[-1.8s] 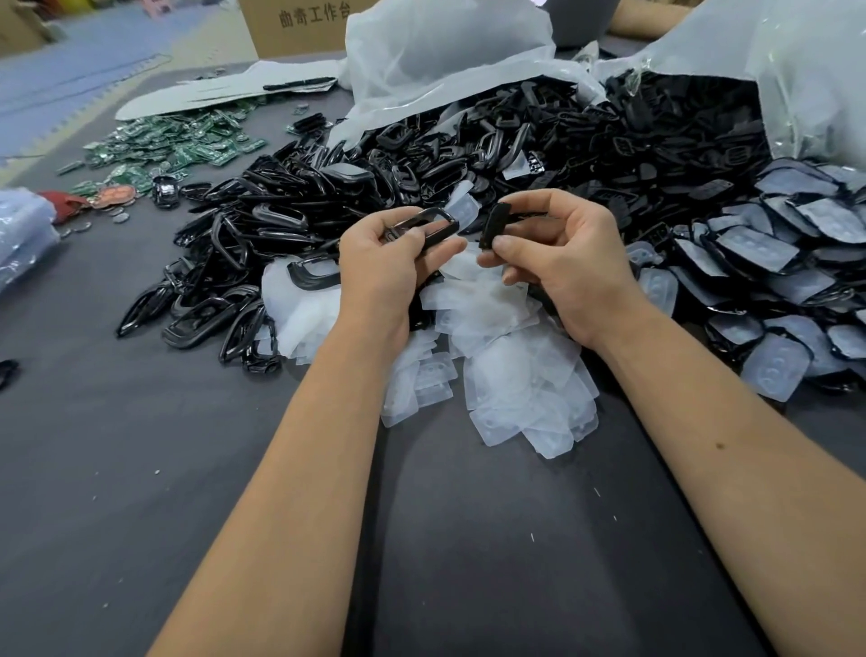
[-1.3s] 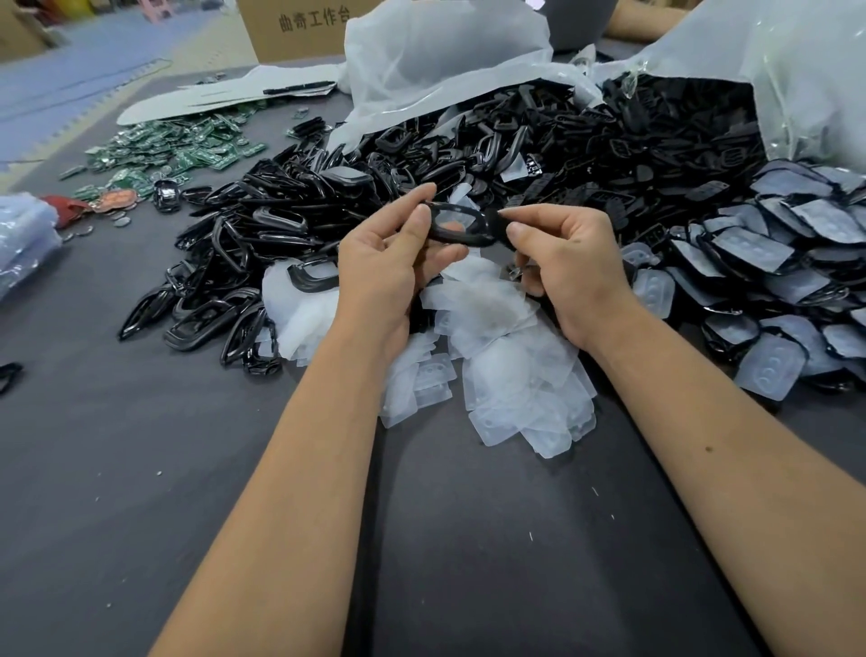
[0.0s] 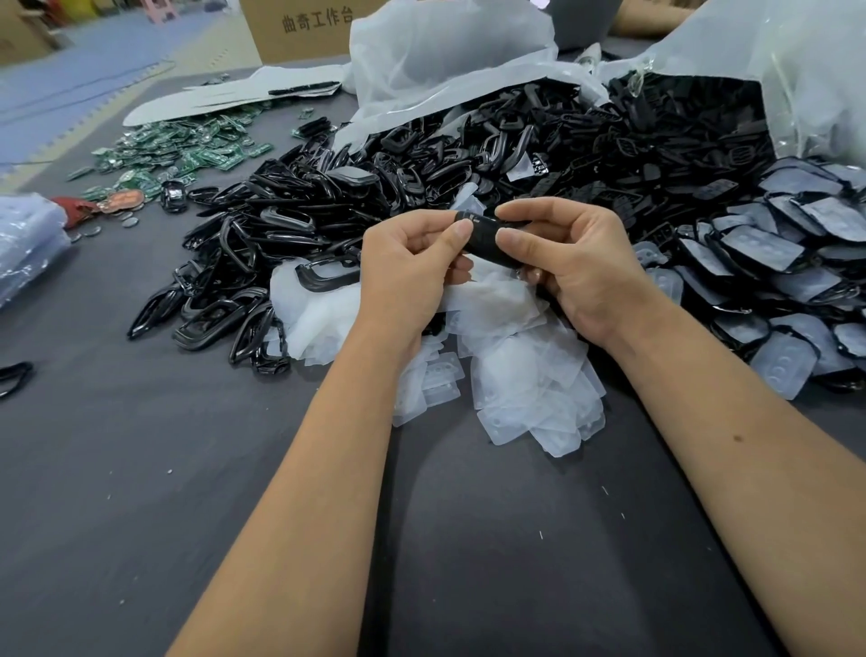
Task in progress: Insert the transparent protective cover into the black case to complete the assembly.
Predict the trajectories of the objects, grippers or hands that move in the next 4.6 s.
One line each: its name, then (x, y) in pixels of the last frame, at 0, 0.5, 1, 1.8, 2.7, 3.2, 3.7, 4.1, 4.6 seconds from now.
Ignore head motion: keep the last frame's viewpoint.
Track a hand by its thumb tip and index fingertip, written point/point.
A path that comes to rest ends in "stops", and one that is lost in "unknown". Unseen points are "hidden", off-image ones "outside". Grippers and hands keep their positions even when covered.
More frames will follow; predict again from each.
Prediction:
black key fob case: (487, 240) (475, 243) (480, 243) (386, 168) (365, 166) (378, 175) (415, 194) (458, 225) (460, 235)
translucent protective cover: hidden hidden hidden hidden (475, 230) (479, 238) (482, 246) (506, 219) (484, 235)
left hand: (460, 230)/(464, 227) (456, 218)/(461, 248) (470, 248)/(466, 237) (382, 193)/(372, 182) (366, 191)/(361, 184) (378, 201)/(369, 193) (407, 214)/(394, 203) (436, 244)/(434, 224) (448, 248)/(451, 221)
right hand: (500, 241)/(501, 218) (491, 248)/(494, 236) (491, 235)/(499, 235) (392, 377)/(422, 347) (464, 251)/(458, 273) (421, 361)/(452, 336) (486, 223)/(481, 237) (514, 208)/(503, 212) (489, 219)/(497, 220)

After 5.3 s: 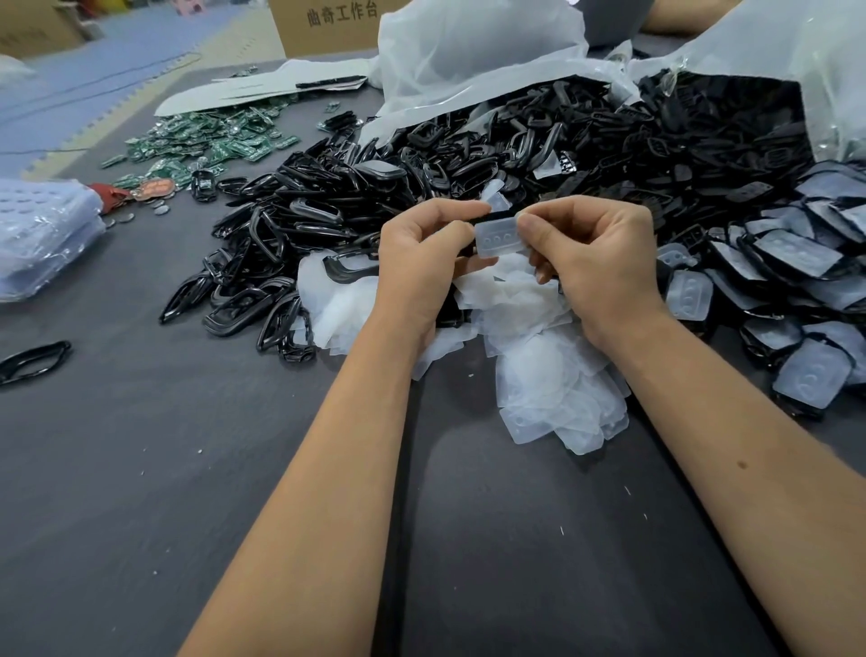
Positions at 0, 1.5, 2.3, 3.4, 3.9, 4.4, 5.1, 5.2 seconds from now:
black key fob case: (490, 232) (498, 239) (505, 235) (505, 242) (504, 241) (495, 237) (494, 210) (489, 210)
left hand: (468, 236)/(490, 219) (490, 240)/(490, 222) (499, 242)/(492, 222) (490, 242)/(494, 228) (497, 244)/(493, 227) (491, 250)/(488, 222) (475, 207)/(483, 201) (472, 205)/(482, 202)
right hand: (518, 221)/(519, 225) (520, 216)/(533, 229) (513, 232)/(524, 232) (528, 231)/(513, 235) (517, 228)/(513, 243) (522, 228)/(523, 213) (524, 215)/(503, 218) (524, 220)/(508, 203)

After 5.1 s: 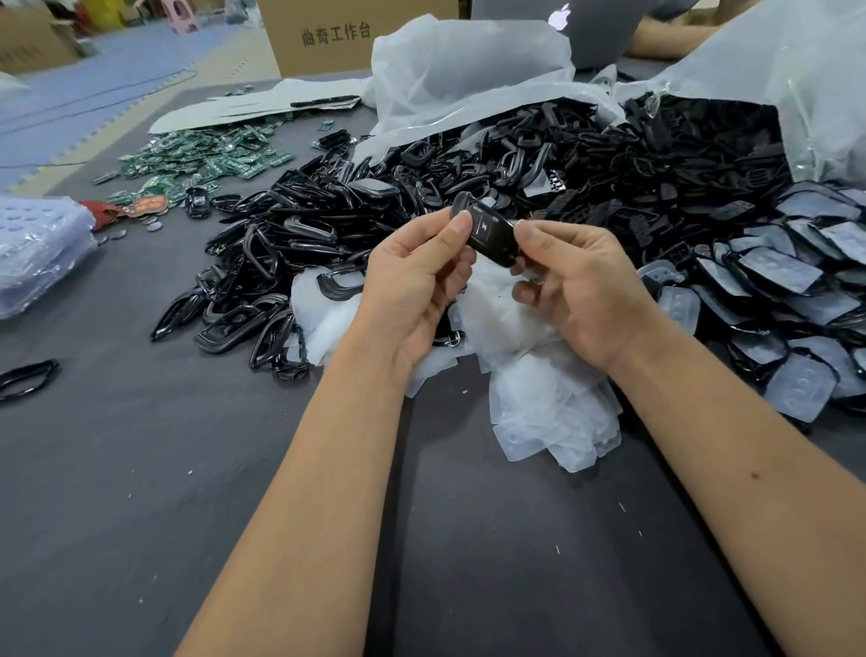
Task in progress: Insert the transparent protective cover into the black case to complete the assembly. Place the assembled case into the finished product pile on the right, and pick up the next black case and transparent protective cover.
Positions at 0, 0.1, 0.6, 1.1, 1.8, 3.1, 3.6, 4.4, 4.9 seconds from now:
black key fob case: (486, 229) (481, 229) (484, 229) (479, 235) (489, 232) (526, 251) (779, 249) hidden hidden
translucent protective cover: hidden hidden hidden hidden hidden (531, 251) (784, 246) hidden hidden
left hand: (467, 225)/(475, 220) (464, 224)/(474, 221) (464, 222)/(460, 217) (461, 227)/(465, 227) (445, 199)/(459, 219) (523, 247)/(505, 239) (742, 232)/(727, 217) (486, 278)/(498, 266) (454, 226)/(461, 220)
right hand: (515, 233)/(494, 236) (516, 238)/(499, 222) (507, 245)/(507, 214) (504, 257)/(496, 234) (520, 250)/(511, 237) (532, 274)/(541, 238) (763, 252)/(799, 216) (596, 280)/(562, 271) (539, 219)/(531, 233)

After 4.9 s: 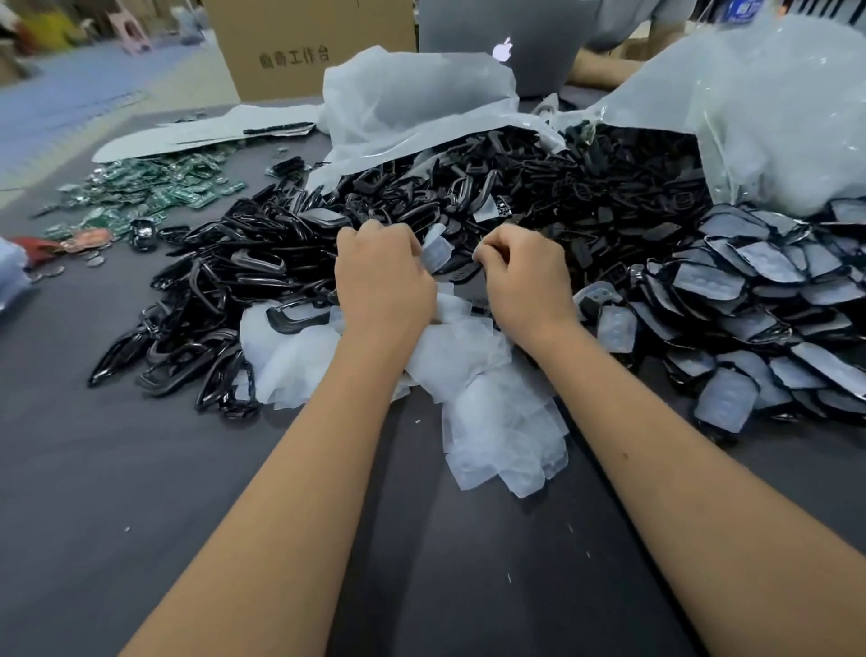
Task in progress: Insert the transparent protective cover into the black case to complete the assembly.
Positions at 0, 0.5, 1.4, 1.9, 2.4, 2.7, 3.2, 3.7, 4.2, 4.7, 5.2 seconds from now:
black key fob case: hidden hidden hidden (385, 269) (406, 257) (406, 262) (433, 271) (433, 270) (441, 277) (440, 263) (425, 251)
black button insert: hidden hidden (473, 245) (482, 235) (476, 238) (458, 253) (440, 259) (436, 269) (441, 276) (441, 263) (429, 251)
left hand: (404, 254)/(411, 247) (402, 254)/(405, 223) (367, 172)/(370, 210) (408, 270)/(390, 249) (396, 264)/(406, 244) (388, 259)/(410, 240) (411, 272)/(424, 261) (402, 265)/(425, 262) (428, 265)/(430, 270) (430, 264)/(428, 259) (418, 257)/(413, 246)
right hand: (485, 245)/(479, 258) (478, 251)/(475, 265) (476, 248)/(492, 240) (483, 237)/(509, 241) (472, 238)/(493, 250) (463, 260)/(463, 252) (456, 257)/(459, 254) (456, 264)/(455, 264) (452, 273)/(455, 272) (452, 262)/(460, 264) (438, 257)/(459, 251)

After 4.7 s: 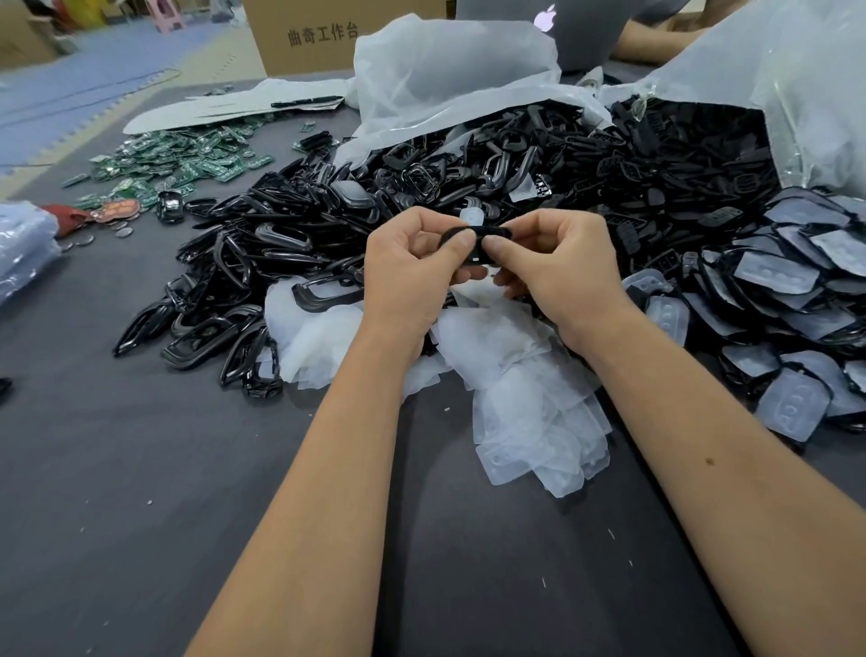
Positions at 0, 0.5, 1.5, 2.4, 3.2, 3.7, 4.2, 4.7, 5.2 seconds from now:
black key fob case: (475, 244) (460, 230) (406, 202) (474, 236) (475, 257) (448, 229) (438, 234) (462, 246) (477, 241)
black button insert: (476, 244) (464, 230) hidden hidden hidden hidden hidden hidden hidden
translucent protective cover: hidden hidden hidden (516, 209) (509, 222) (517, 217) (487, 214) (480, 240) (480, 240)
left hand: (464, 244)/(463, 238) (452, 236)/(447, 224) (404, 212)/(387, 206) (467, 245)/(458, 233) (475, 262)/(463, 248) (444, 241)/(439, 221) (452, 241)/(445, 225) (443, 231)/(474, 227) (461, 245)/(475, 229)
right hand: (487, 243)/(496, 246) (474, 236)/(496, 232) (488, 240)/(501, 240) (507, 221)/(513, 230) (497, 200)/(499, 247) (525, 204)/(517, 204) (504, 218)/(515, 215) (496, 225)/(504, 231) (499, 221)/(510, 234)

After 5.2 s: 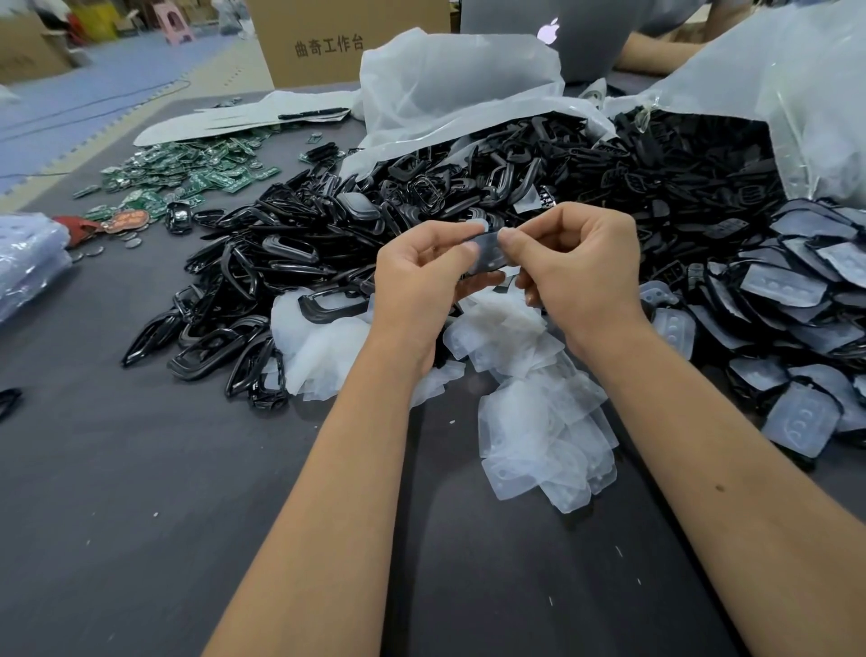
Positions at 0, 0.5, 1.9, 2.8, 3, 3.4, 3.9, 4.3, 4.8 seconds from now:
black key fob case: (482, 253) (482, 253) (475, 256) (471, 265) (457, 268) (472, 228) (472, 235) (476, 242) (686, 240)
translucent protective cover: (484, 252) (483, 253) (478, 258) (471, 261) (457, 260) hidden hidden hidden hidden
left hand: (466, 257)/(480, 241) (471, 260)/(479, 241) (470, 255)/(473, 242) (455, 259)/(471, 249) (436, 249)/(460, 254) (451, 231)/(468, 233) (454, 233)/(471, 235) (452, 238)/(466, 226) (652, 252)/(678, 243)
right hand: (503, 233)/(515, 247) (499, 234)/(517, 249) (497, 236)/(500, 260) (479, 261)/(480, 255) (468, 275)/(467, 256) (495, 238)/(484, 239) (495, 253)/(493, 227) (497, 264)/(497, 218) (698, 260)/(695, 240)

